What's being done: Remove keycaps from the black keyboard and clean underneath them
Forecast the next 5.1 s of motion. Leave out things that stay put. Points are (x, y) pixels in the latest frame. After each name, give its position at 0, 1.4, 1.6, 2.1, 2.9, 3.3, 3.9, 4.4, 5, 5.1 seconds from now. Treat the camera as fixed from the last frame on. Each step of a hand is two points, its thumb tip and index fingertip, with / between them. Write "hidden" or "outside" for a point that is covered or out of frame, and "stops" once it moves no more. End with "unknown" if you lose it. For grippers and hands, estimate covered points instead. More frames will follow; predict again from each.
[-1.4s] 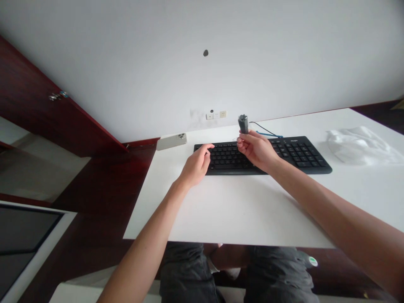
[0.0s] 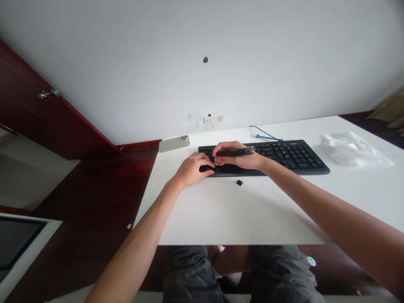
dark gray keycap puller tool: (235, 152) (238, 165) (238, 166) (232, 170) (216, 172) (218, 171) (215, 174) stops
left hand: (212, 172)/(215, 168) (212, 169)/(214, 167) (210, 167)/(214, 156) (210, 156)/(207, 145) (206, 162)/(213, 152) (218, 174)/(219, 161) (216, 172)/(223, 161) (215, 171)/(216, 171) stops
right hand: (218, 161)/(215, 158) (220, 171)/(217, 173) (219, 171)/(217, 172) (216, 170)/(215, 172) (219, 169)/(212, 161) (218, 165)/(218, 166) (219, 165)/(216, 172) stops

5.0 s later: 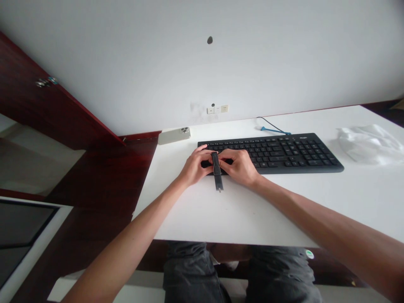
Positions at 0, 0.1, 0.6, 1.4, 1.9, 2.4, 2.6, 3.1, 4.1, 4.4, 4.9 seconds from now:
dark gray keycap puller tool: (217, 171) (217, 171) (217, 171) (229, 153) (232, 154) (234, 150) (233, 150) (228, 152) (228, 141) (247, 144) (253, 139)
small black keycap: hidden hidden hidden hidden hidden (211, 168) (224, 180) (225, 186) stops
left hand: (219, 165)/(217, 167) (218, 165)/(217, 166) (217, 165)/(216, 168) (219, 165)/(214, 169) (221, 173)/(217, 168) (226, 179)/(221, 173) (234, 191)/(229, 183) (205, 160)/(205, 157) (209, 175)/(212, 146) (215, 164)/(210, 162) (223, 187)/(226, 186)
right hand: (217, 160)/(215, 167) (217, 160)/(215, 167) (218, 160)/(215, 166) (219, 154)/(218, 159) (222, 146)/(223, 152) (223, 146)/(221, 147) (223, 146)/(221, 147) (222, 144)/(222, 145) (220, 149)/(217, 141) (224, 143)/(226, 141) (231, 131)/(232, 135)

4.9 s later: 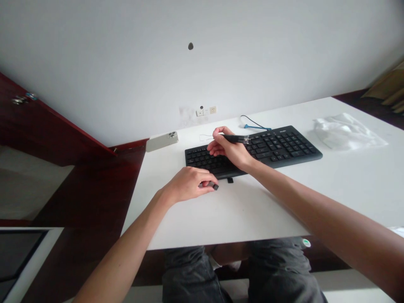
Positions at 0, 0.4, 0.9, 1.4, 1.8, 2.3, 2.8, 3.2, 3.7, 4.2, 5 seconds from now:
dark gray keycap puller tool: (234, 138) (229, 144) (229, 144) (229, 142) (229, 142) (228, 143) (222, 153) (223, 149) (227, 144) (226, 157) (226, 178)
small black keycap: (215, 187) (216, 187) hidden hidden hidden hidden hidden hidden (215, 198) stops
left hand: (212, 188)/(216, 186) (216, 190)/(217, 185) (225, 186)/(229, 178) (226, 188)/(229, 187) (230, 192)/(234, 190) (232, 194)/(236, 192) (231, 191)/(238, 192) (228, 188)/(237, 186) (199, 158)/(198, 160) (201, 184)/(202, 153) (195, 175)/(201, 164)
right hand: (212, 132)/(215, 136) (209, 137)/(207, 139) (210, 137)/(208, 140) (211, 136)/(209, 140) (211, 134)/(209, 140) (209, 138)/(208, 144) (206, 151)/(203, 149) (203, 149)/(201, 149) (209, 148)/(206, 147) (206, 168)/(202, 164) (210, 174)/(207, 181)

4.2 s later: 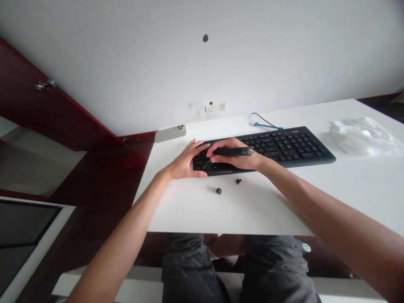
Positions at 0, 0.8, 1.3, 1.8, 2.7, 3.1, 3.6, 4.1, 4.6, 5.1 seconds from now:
dark gray keycap puller tool: (233, 151) (232, 172) (232, 169) (235, 167) (227, 167) (217, 176) (206, 172) stops
left hand: (206, 177)/(209, 147) (200, 168)/(207, 158) (202, 171)/(207, 158) (202, 170)/(207, 158) (204, 177)/(211, 156) (201, 174)/(210, 158) (201, 170)/(209, 156) (205, 172)/(210, 157) (207, 171)/(209, 157) (207, 170)/(203, 167)
right hand: (212, 161)/(208, 157) (216, 167)/(212, 174) (211, 172)/(210, 176) (214, 168)/(213, 173) (208, 166)/(206, 168) (210, 167)/(206, 171) (206, 163)/(207, 165) stops

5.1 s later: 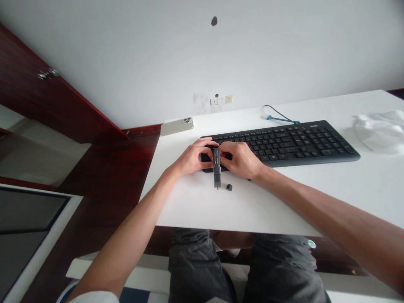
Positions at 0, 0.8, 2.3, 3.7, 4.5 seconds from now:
dark gray keycap puller tool: (217, 167) (219, 168) (222, 164) (222, 153) (244, 138)
left hand: (216, 165)/(212, 162) (217, 163)/(218, 158) (214, 159)/(211, 159) (212, 150)/(207, 150) (213, 149)/(212, 147)
right hand: (219, 157)/(220, 162) (219, 155)/(220, 160) (216, 154)/(218, 154) (212, 156)/(207, 149) (220, 150)/(222, 142)

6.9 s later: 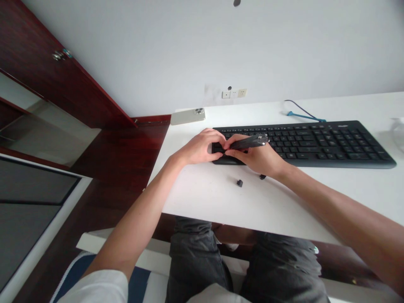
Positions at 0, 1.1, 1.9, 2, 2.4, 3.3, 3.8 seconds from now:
dark gray keycap puller tool: (248, 142) (226, 159) (225, 159) (228, 160) (232, 163) (247, 140) (275, 127)
left hand: (221, 154)/(226, 152) (225, 157)/(225, 153) (230, 157)/(239, 150) (229, 156)/(236, 148) (229, 157)/(224, 156) (233, 155)/(227, 154) (247, 182)/(247, 170)
right hand: (227, 151)/(226, 150) (228, 149)/(237, 154) (232, 149)/(234, 154) (231, 149)/(236, 154) (232, 149)/(227, 154) (245, 127)/(246, 136) (255, 117)/(254, 129)

